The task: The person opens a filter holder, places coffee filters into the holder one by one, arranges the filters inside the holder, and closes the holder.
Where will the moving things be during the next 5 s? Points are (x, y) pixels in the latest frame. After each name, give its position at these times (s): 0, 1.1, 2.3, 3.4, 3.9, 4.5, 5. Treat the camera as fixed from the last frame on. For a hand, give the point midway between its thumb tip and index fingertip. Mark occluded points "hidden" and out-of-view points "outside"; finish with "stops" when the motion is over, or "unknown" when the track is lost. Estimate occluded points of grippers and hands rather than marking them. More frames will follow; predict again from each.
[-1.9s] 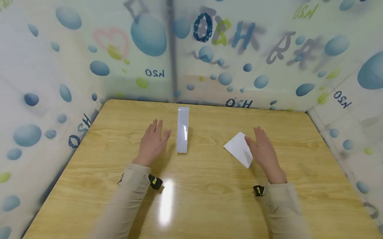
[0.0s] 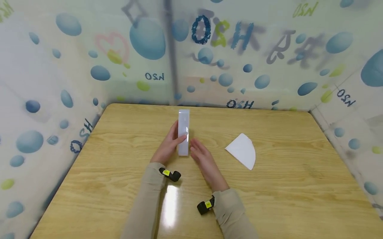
white filter holder with translucent lid: (184, 133) (184, 135) (186, 137) (187, 137) (188, 138) (189, 140) (188, 142)
left hand: (179, 127) (180, 127) (182, 130) (181, 132) (180, 131) (180, 134) (178, 138)
right hand: (189, 143) (186, 145) (186, 147) (187, 149) (190, 150) stops

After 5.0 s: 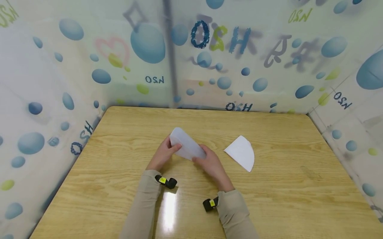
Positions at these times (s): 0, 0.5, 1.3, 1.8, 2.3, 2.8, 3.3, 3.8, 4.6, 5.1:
right hand: (192, 152) (192, 149) (189, 148) (189, 148) (190, 148) (193, 147) (198, 145) (202, 143) (205, 144) (207, 143)

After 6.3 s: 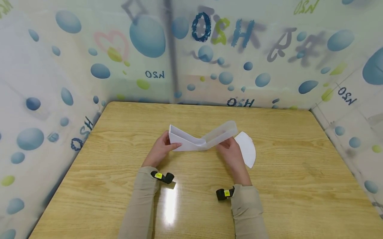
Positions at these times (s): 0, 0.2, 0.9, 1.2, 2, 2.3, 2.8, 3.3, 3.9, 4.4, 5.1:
white paper coffee filter: (246, 148) (246, 148) (238, 146) (240, 146) (244, 145) (243, 147) (244, 148) (244, 147) (245, 146) (246, 142) (252, 128)
right hand: (214, 138) (219, 138) (243, 137) (248, 142) (252, 147) (253, 147) (253, 148) (254, 148) (256, 147) (257, 144) (258, 136)

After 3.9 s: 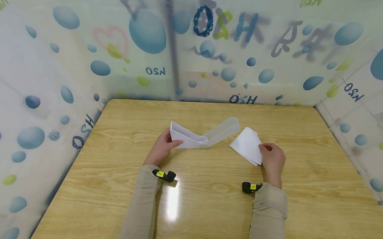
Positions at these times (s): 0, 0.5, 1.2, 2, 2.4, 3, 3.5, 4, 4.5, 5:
white paper coffee filter: (248, 145) (249, 140) (256, 126) (259, 117) (242, 115) (211, 120) (200, 122) (195, 128) (192, 131) (190, 132)
right hand: (259, 145) (260, 142) (262, 134) (265, 127) (251, 124) (223, 126) (212, 126) (208, 129) (203, 132) (199, 134)

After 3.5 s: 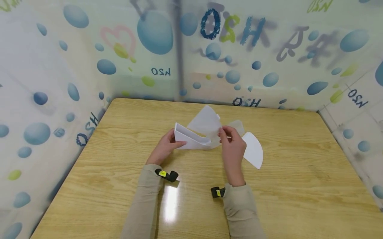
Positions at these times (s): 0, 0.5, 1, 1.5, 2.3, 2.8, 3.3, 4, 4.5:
white paper coffee filter: (206, 123) (201, 129) (198, 132) (195, 133) (193, 135) (192, 136) (191, 135) (189, 133) (189, 132)
right hand: (217, 128) (213, 130) (207, 133) (204, 135) (200, 136) (200, 138) (199, 138) (193, 138) (194, 137)

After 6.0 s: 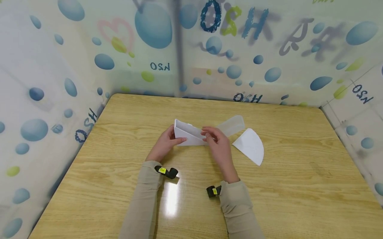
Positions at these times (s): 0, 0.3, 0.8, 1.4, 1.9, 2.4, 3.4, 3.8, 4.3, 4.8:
right hand: (201, 131) (203, 130) (216, 127) (241, 134) (254, 130) (250, 134) (252, 143) (253, 145) (256, 145) (259, 142)

